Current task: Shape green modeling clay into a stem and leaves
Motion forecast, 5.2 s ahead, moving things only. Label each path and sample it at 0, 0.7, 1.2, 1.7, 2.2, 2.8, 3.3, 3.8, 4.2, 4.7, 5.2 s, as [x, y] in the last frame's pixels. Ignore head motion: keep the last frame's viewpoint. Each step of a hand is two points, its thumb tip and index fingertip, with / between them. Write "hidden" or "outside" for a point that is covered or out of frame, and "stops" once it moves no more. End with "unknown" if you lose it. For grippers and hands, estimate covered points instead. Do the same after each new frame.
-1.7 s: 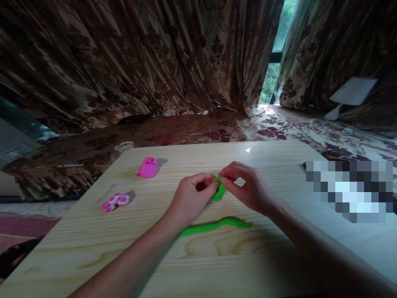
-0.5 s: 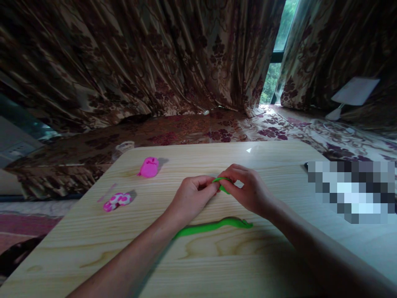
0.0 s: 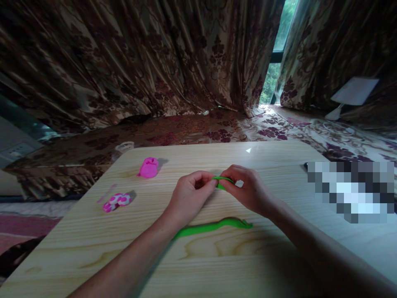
small flat green clay piece: [221, 182] [220, 184] [220, 186] [217, 192] [218, 192] [214, 179] [216, 182] [218, 179] [216, 182] [211, 177] [210, 180]
left hand: [217, 183]/[218, 182] [216, 182]/[219, 194] [221, 185]/[221, 191] [218, 182]/[216, 195] [219, 184]/[218, 194] [214, 176]/[216, 180] [220, 190]/[228, 184] [215, 185]/[223, 180] [219, 182]/[222, 179] [213, 177]/[217, 174] [214, 177]/[217, 173]
right hand: [223, 182]/[222, 185] [224, 182]/[213, 177] [225, 180]/[219, 179] [228, 181]/[213, 174] [231, 180]/[212, 177] [227, 176]/[219, 166] [224, 183]/[218, 180] [227, 175]/[223, 175] [224, 177]/[224, 179] [226, 177]/[214, 166] [223, 183]/[212, 166]

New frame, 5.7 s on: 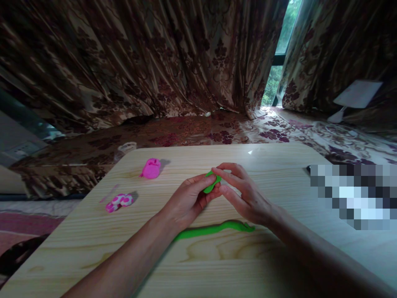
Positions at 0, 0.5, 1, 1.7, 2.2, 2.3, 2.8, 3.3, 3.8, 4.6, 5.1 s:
small flat green clay piece: [212, 182] [215, 179] [215, 182] [213, 182] [219, 181] [219, 181] [219, 181] [218, 181] [222, 186] [218, 184] [218, 186]
left hand: [216, 178]/[219, 176] [218, 182]/[222, 176] [219, 182]/[222, 177] [216, 178]/[214, 174] [218, 179]/[220, 176] [218, 179]/[220, 178] [217, 179]/[220, 178] [220, 180]/[222, 182] stops
right hand: [225, 188]/[215, 168] [227, 186]/[217, 166] [225, 190]/[215, 170] [223, 183]/[221, 184] [224, 185]/[226, 190] [224, 184]/[226, 189] [224, 185]/[225, 190] [224, 184]/[225, 187] [229, 182]/[216, 171] [229, 178]/[217, 171] [229, 179]/[213, 174]

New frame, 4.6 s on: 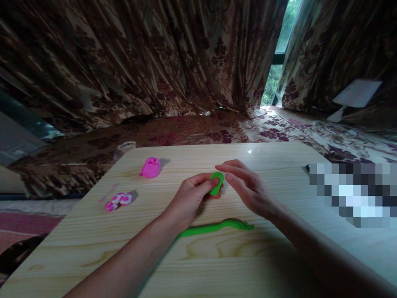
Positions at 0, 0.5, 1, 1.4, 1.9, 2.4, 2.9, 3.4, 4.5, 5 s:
small flat green clay piece: [217, 183] [217, 184] [217, 185] [218, 184] [216, 182] [216, 176] [218, 178] [221, 178] [226, 177] [227, 177]
left hand: [221, 180]/[224, 182] [220, 180]/[223, 182] [221, 180]/[223, 183] [222, 181]/[223, 178] [220, 181]/[218, 178] [220, 182]/[220, 181] [220, 184]/[222, 180] [216, 174]/[221, 173] [228, 178]/[229, 175] [229, 171]/[233, 171]
right hand: [228, 176]/[216, 170] [228, 178]/[213, 173] [230, 178]/[214, 167] [230, 177]/[215, 168] [223, 181]/[219, 178] [224, 178]/[222, 172] [224, 180]/[222, 177] [225, 176]/[222, 177] [232, 169]/[228, 172] [234, 170]/[229, 164]

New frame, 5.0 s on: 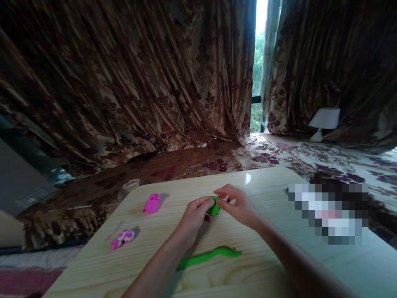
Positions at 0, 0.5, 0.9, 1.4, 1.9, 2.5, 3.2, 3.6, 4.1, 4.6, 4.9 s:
small flat green clay piece: [215, 207] [214, 206] [215, 212] [214, 224] [213, 223] [212, 220] [215, 226] stops
left hand: [215, 202]/[220, 202] [216, 213]/[219, 211] [215, 216]/[219, 218] [202, 222]/[210, 217] [204, 227]/[213, 223] [206, 228]/[212, 220] [208, 229]/[212, 227] unknown
right hand: [220, 201]/[215, 196] [218, 206]/[216, 207] [217, 212]/[216, 213] [233, 218]/[214, 221] [230, 223]/[214, 229] [228, 222]/[214, 226] [227, 223]/[212, 227] [231, 223]/[214, 227] [226, 224]/[217, 216] [223, 234]/[221, 229] [223, 233]/[222, 230]

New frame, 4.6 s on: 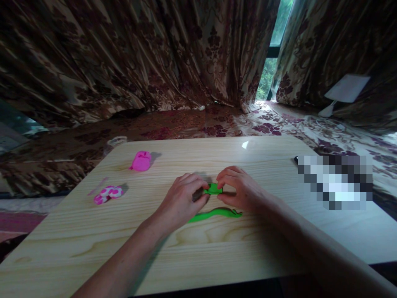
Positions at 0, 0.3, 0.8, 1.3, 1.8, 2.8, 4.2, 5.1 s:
small flat green clay piece: [213, 190] [212, 187] [214, 184] [214, 185] [214, 183] [215, 184] [217, 187] [212, 172]
left hand: [207, 195]/[210, 191] [207, 191]/[211, 187] [208, 188]/[211, 183] [207, 189]/[212, 184] [207, 191]/[209, 187] [207, 190]/[208, 184] [212, 181]/[213, 184] [209, 170]/[211, 170]
right hand: [221, 196]/[219, 190] [221, 194]/[220, 191] [217, 197]/[223, 188] [218, 196]/[223, 190] [220, 191]/[222, 186] [220, 190]/[219, 181] [229, 175]/[222, 174] [214, 167]/[210, 164]

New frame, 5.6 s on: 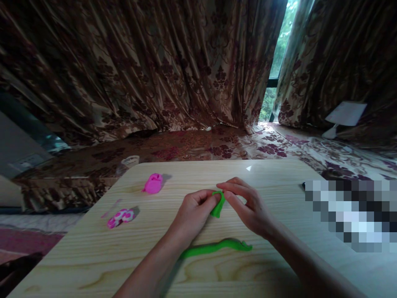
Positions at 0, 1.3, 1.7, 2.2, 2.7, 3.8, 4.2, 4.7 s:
small flat green clay piece: [218, 204] [214, 197] [216, 196] stops
left hand: [220, 196]/[225, 199] [220, 194]/[219, 193] [220, 195]/[219, 193] [221, 197]/[219, 192] [220, 194]/[223, 191] [222, 195]/[223, 189] [223, 199]/[218, 185] [221, 194]/[223, 193]
right hand: [227, 195]/[216, 190] [224, 197]/[221, 181] [224, 198]/[223, 185] [223, 198]/[224, 191] [226, 197]/[220, 183] [234, 190]/[220, 178] [225, 195]/[220, 188] [231, 193]/[220, 181]

